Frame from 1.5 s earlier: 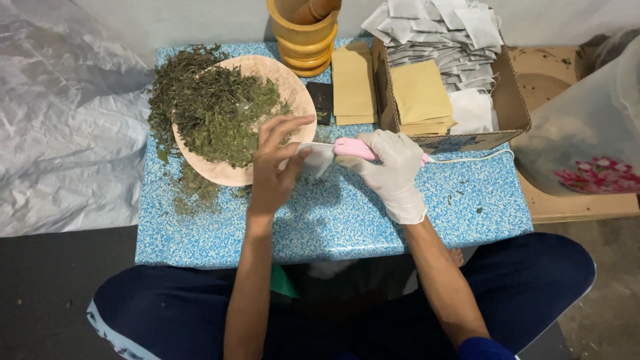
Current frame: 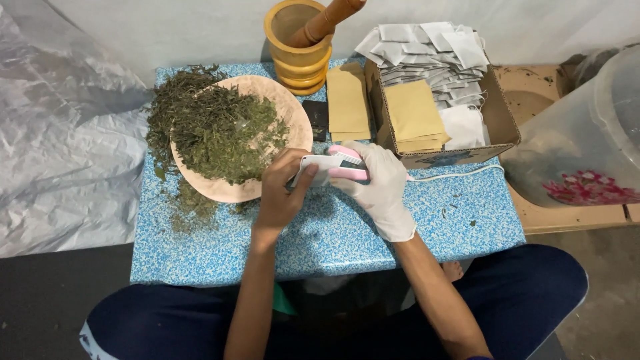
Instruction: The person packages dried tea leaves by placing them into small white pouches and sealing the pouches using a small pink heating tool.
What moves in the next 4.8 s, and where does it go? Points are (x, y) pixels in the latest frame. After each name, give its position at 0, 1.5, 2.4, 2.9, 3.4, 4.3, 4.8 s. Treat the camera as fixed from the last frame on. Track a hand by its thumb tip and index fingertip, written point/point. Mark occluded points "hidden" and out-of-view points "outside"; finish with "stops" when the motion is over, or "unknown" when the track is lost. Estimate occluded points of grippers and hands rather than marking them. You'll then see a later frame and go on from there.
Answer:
left hand: (315, 162)/(323, 167) (318, 162)/(325, 165) (319, 164)/(326, 168) (319, 163)/(327, 164) (320, 165)/(327, 166) (328, 172)/(334, 173) (329, 174)/(337, 173)
right hand: (315, 180)/(341, 147) (314, 182)/(339, 149) (314, 183)/(340, 150) (314, 183)/(340, 151) (313, 183)/(339, 151) (315, 187)/(335, 166) (319, 190)/(337, 167)

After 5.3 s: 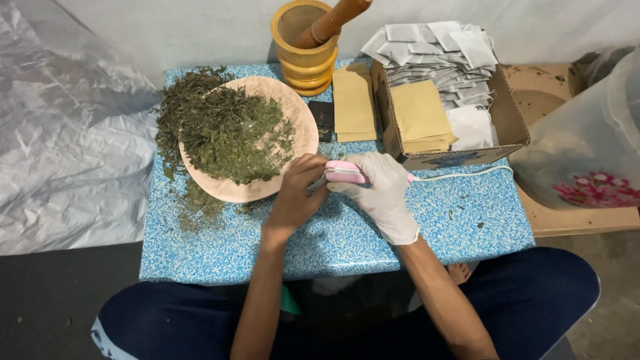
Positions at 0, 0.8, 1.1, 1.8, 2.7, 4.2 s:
left hand: (338, 177)/(343, 173) (342, 187)/(344, 178) (343, 190)/(345, 180) (335, 177)/(338, 176) (334, 172)/(337, 176) (333, 170)/(338, 172)

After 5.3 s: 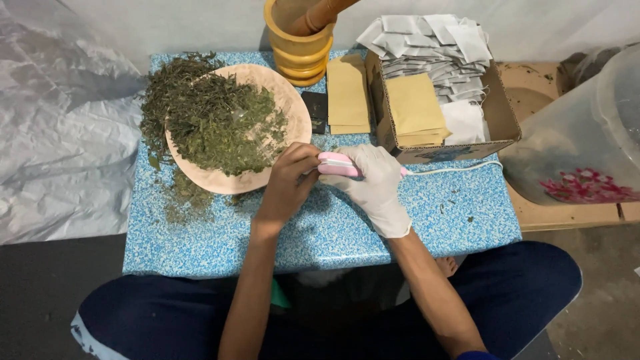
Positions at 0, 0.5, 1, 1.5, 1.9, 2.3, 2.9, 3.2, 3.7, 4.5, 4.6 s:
small pink heat sealer: (350, 166) (351, 165) (353, 164) (355, 163) (357, 163) (359, 163) (364, 161) (378, 152) (381, 150) (366, 157) (366, 159)
small white tea pouch: (323, 165) (323, 164) (322, 166) (322, 166) (322, 163) (322, 163) (318, 163) (266, 142) (290, 152) (302, 157) (303, 158)
left hand: (324, 163)/(330, 166) (325, 163)/(331, 160) (327, 165)/(336, 162) (331, 163)/(332, 167) (330, 160)/(334, 163) (327, 158)/(332, 162) (314, 154)/(320, 155) (263, 142)/(272, 143) (282, 147)/(282, 163) (296, 151)/(299, 164) (298, 152)/(302, 161)
right hand: (312, 181)/(333, 158) (315, 181)/(333, 158) (318, 179)/(337, 158) (321, 175)/(341, 158) (321, 171)/(343, 157) (322, 172)/(344, 157) (329, 163)/(350, 155) (347, 154)/(364, 146) (346, 152)/(371, 139) (328, 167)/(356, 143) (325, 167)/(357, 142)

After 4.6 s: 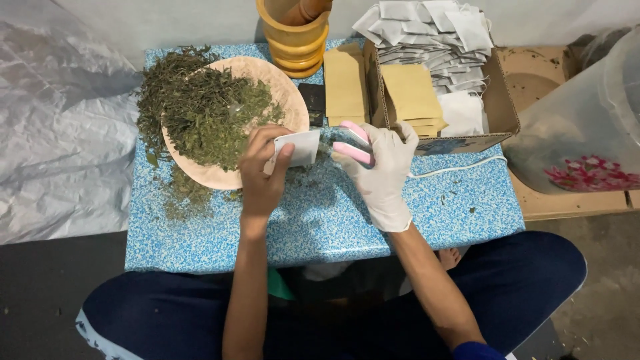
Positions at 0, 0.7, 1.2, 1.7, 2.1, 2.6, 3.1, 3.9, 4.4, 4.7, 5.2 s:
small pink heat sealer: (362, 147) (350, 151) (343, 156) (341, 157) (341, 159) (342, 160) (340, 161) (341, 160) stops
small white tea pouch: (298, 148) (312, 152) (318, 154) (317, 156) stops
left hand: (292, 142)/(297, 151) (306, 144)/(315, 147) (313, 150)/(324, 150) (316, 154)/(325, 152) (318, 155)/(325, 156) (318, 157)/(326, 155) (319, 159)/(327, 152) (319, 158)/(327, 154) (321, 158)/(328, 158) stops
right hand: (320, 157)/(353, 130) (308, 165)/(336, 131) (301, 174)/(325, 138) (300, 174)/(324, 141) (301, 173)/(325, 144) (301, 176)/(323, 145) (304, 178)/(323, 145) (302, 176)/(323, 147) (307, 174)/(325, 149) (306, 173)/(324, 151) (308, 169)/(330, 152)

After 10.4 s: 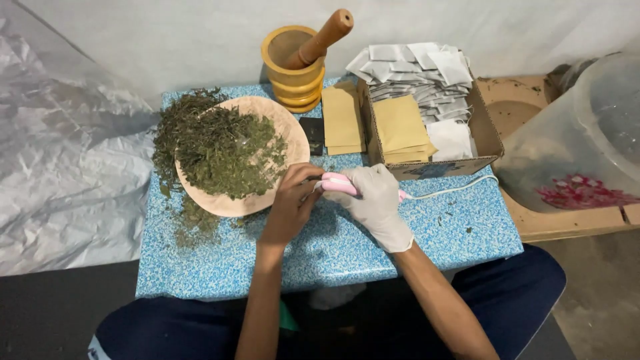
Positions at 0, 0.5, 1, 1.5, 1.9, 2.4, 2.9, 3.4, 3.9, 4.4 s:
small pink heat sealer: (349, 186) (351, 186) (351, 186) (354, 185) (353, 186) (353, 186) (358, 186) (359, 185) (362, 184) (367, 185)
small white tea pouch: (319, 185) (319, 185) (319, 187) (321, 186) (319, 187) (320, 188) (321, 186) (319, 191) (316, 190) (298, 180)
left hand: (323, 182)/(331, 184) (323, 185)/(330, 190) (327, 186)/(332, 188) (326, 186)/(334, 188) (325, 186)/(333, 187) (324, 186)/(332, 186) (325, 183)/(329, 188) (319, 181)/(326, 184) (314, 178)/(321, 183) (293, 173)/(302, 185)
right hand: (320, 198)/(337, 181) (321, 201)/(340, 181) (322, 197)/(340, 179) (322, 198)/(341, 180) (322, 197)/(342, 180) (322, 198)/(343, 182) (330, 185)/(346, 183) (326, 189)/(346, 182) (328, 188)/(349, 182) (336, 191)/(353, 176)

